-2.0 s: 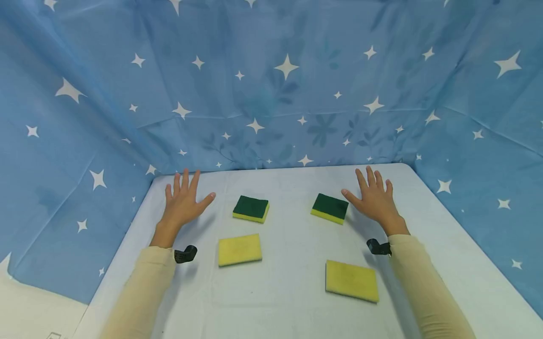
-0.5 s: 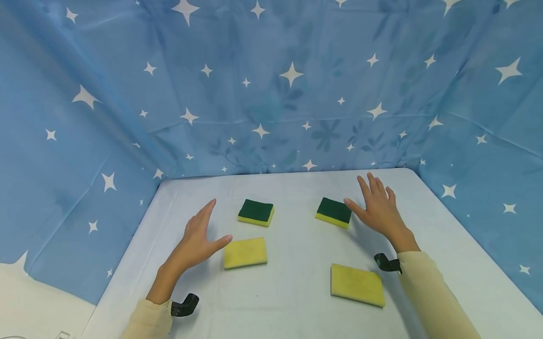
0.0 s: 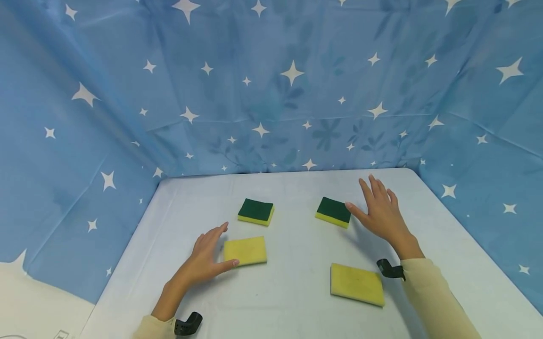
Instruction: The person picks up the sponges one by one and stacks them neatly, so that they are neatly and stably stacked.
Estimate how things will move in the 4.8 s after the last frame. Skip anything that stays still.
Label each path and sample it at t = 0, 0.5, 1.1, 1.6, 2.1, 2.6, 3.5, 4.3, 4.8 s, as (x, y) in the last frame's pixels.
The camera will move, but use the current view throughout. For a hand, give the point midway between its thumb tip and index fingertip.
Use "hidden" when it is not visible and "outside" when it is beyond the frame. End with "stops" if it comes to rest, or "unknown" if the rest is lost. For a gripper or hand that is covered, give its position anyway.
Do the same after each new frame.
left hand: (236, 242) (238, 253) (237, 257) stops
right hand: (359, 193) (359, 198) (363, 206) (369, 218) (370, 232) (369, 249) (365, 271) (364, 287) (366, 284)

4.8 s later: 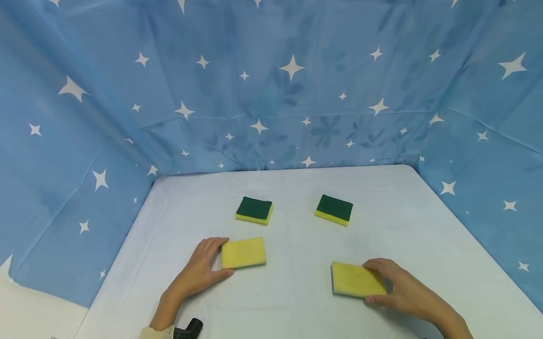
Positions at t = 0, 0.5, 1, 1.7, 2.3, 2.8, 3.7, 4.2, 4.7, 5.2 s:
yellow sponge: (359, 281) (356, 272) (343, 260) (323, 253) (304, 251) (288, 246) (260, 245) (248, 250) stops
right hand: (367, 284) (363, 275) (350, 264) (331, 255) (313, 252) (297, 247) (268, 245) (257, 249) stops

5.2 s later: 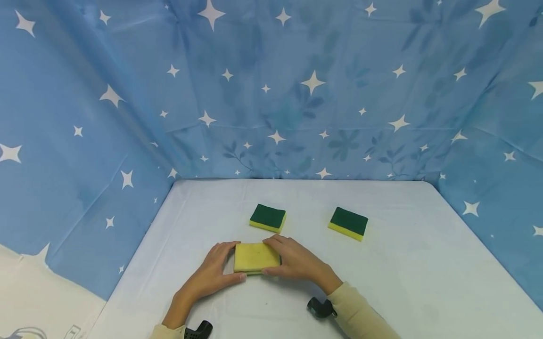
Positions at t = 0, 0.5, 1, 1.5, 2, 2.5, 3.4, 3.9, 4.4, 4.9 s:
right hand: (266, 258) (276, 242) (296, 224) (316, 214) (333, 209) (351, 211) (357, 219) stops

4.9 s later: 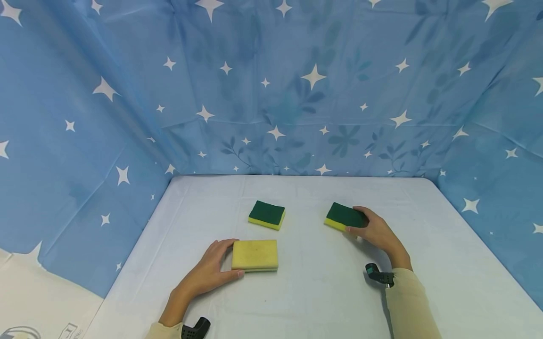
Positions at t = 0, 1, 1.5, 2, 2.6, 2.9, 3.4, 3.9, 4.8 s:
green-topped yellow sponge: (345, 218) (331, 212) (321, 214) (312, 213) (296, 219) (286, 225) (272, 237) (263, 244) (258, 249)
right hand: (354, 218) (341, 212) (332, 214) (322, 214) (305, 220) (296, 225) (281, 236) (272, 243) (267, 248)

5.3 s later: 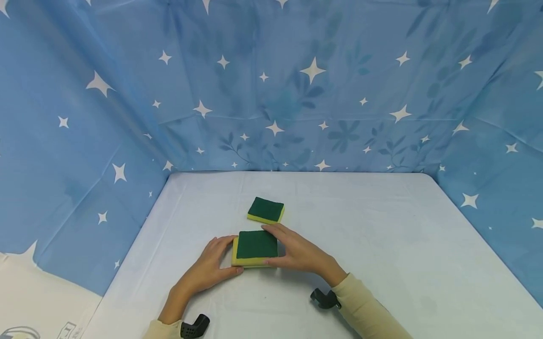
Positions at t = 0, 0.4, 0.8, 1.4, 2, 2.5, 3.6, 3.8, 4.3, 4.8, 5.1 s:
green-topped yellow sponge: (266, 210) (266, 210) (266, 210) (266, 210) (265, 212) (266, 211) (260, 208) (259, 210) (259, 219) (259, 230) (259, 236)
right hand: (266, 245) (271, 230) (278, 210) (278, 207) (276, 213) (276, 213) (273, 208) (272, 209) (272, 219) (271, 230) (271, 235)

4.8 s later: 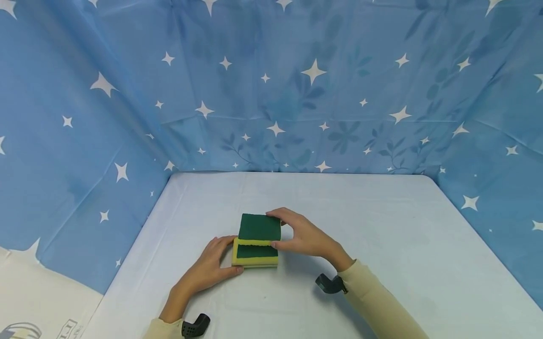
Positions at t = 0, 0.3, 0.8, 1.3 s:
green-topped yellow sponge: (260, 229) (259, 235) (259, 240) (259, 240)
right hand: (271, 230) (271, 235) (270, 239) (270, 241)

